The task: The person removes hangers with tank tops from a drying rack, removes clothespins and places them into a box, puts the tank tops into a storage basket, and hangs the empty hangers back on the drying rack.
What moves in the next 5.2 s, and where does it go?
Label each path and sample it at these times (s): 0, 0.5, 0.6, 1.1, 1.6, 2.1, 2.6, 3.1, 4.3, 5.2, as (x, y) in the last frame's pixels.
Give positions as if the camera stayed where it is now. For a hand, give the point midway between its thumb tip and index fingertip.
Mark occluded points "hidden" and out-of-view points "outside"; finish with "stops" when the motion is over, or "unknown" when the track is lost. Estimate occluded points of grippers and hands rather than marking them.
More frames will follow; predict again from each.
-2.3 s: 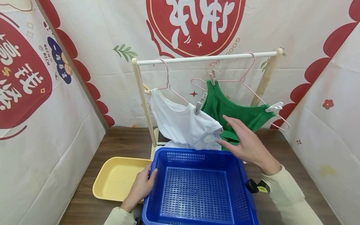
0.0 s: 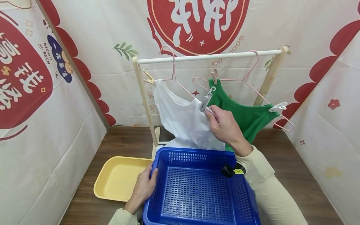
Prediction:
white tank top: (186, 122) (188, 120) (189, 120) (192, 121) (196, 122) (200, 124) (202, 128) (205, 130) (208, 134) (210, 139)
pink wire hanger: (174, 77) (177, 73) (178, 73) (182, 71) (186, 73) (195, 73) (198, 76) (203, 75) (217, 67) (229, 59)
beige clothespin: (150, 79) (151, 76) (151, 75) (153, 74) (154, 75) (158, 76) (157, 79) (158, 79) (152, 74) (143, 68)
grey clothespin: (205, 103) (210, 101) (211, 101) (218, 100) (224, 102) (234, 105) (241, 106) (248, 106) (266, 108) (287, 111)
right hand: (211, 113) (216, 112) (217, 112) (223, 111) (229, 114) (238, 116) (244, 120) (252, 121) (269, 127) (287, 131)

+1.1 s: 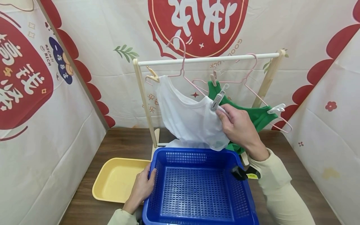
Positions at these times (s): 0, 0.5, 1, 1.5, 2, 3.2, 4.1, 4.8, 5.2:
white tank top: (192, 122) (196, 123) (199, 125) (202, 129) (205, 131) (208, 135) (210, 140) hidden hidden
pink wire hanger: (182, 73) (186, 74) (195, 75) (198, 78) (202, 77) (216, 69) (228, 61) hidden hidden
beige clothespin: (153, 76) (155, 77) (158, 78) (157, 81) (158, 80) (152, 76) (144, 70) hidden hidden
grey clothespin: (217, 102) (223, 104) (233, 106) (240, 108) (247, 108) (264, 109) (285, 112) hidden hidden
right hand: (222, 112) (228, 115) (237, 118) (243, 121) (251, 122) (268, 128) (285, 132) unknown

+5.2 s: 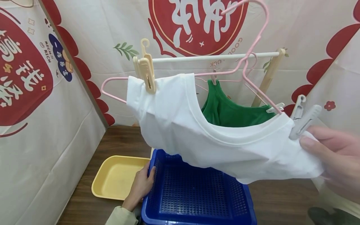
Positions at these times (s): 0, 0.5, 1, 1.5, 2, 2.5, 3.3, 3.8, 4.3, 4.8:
white tank top: hidden (208, 150) (208, 148) (208, 149) (209, 149) (210, 150) (214, 151) (215, 153) stops
pink wire hanger: hidden (229, 79) (225, 81) (226, 83) (226, 84) (227, 86) (242, 93) (243, 101) (245, 105) (244, 106)
beige clothespin: hidden (157, 85) (161, 85) (165, 85) (166, 87) (170, 87) (190, 87) (196, 95) (199, 98) (201, 96)
grey clothespin: hidden (276, 124) (267, 121) (265, 121) (265, 122) (265, 124) (273, 130) (273, 136) (274, 140) (271, 141)
left hand: (161, 164) (160, 164) (156, 162) (153, 155) (163, 151) (170, 151) (166, 156) (163, 147) (166, 135) (168, 122)

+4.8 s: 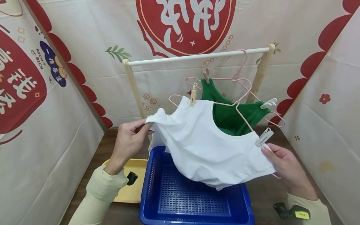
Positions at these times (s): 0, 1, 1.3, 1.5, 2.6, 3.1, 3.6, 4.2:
white tank top: (210, 151) (207, 152) (205, 157) (204, 161) (202, 169) (202, 176) (199, 183) (198, 184)
pink wire hanger: (237, 104) (245, 101) (243, 104) (243, 105) (224, 117) (213, 127) (204, 136) (203, 135)
beige clothespin: (193, 96) (197, 88) (193, 93) (192, 94) (178, 114) (171, 130) (165, 141) (166, 141)
grey clothespin: (264, 137) (272, 141) (273, 143) (273, 146) (255, 148) (247, 154) (238, 158) (235, 157)
left hand: (160, 123) (158, 127) (156, 133) (152, 138) (169, 154) (171, 164) (170, 176) (163, 178)
right hand: (266, 148) (274, 151) (275, 154) (275, 156) (259, 159) (251, 164) (244, 168) (242, 167)

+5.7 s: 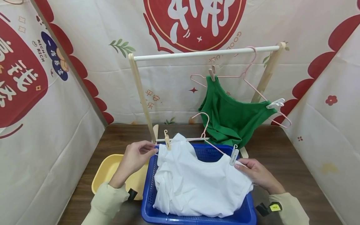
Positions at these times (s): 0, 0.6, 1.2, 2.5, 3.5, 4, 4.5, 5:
beige clothespin: (168, 141) (167, 144) (167, 145) (166, 146) (165, 150) stops
left hand: (162, 150) (160, 141) (163, 136) (172, 145) (170, 147) stops

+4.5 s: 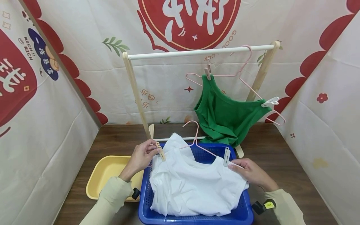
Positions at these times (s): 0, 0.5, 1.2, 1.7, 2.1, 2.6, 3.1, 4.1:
beige clothespin: (161, 152) (161, 152) (155, 148) (145, 147) (142, 148) (135, 151) (129, 155) (127, 167)
left hand: (165, 149) (165, 148) (159, 143) (149, 142) (145, 144) (138, 146) (133, 150) (132, 162)

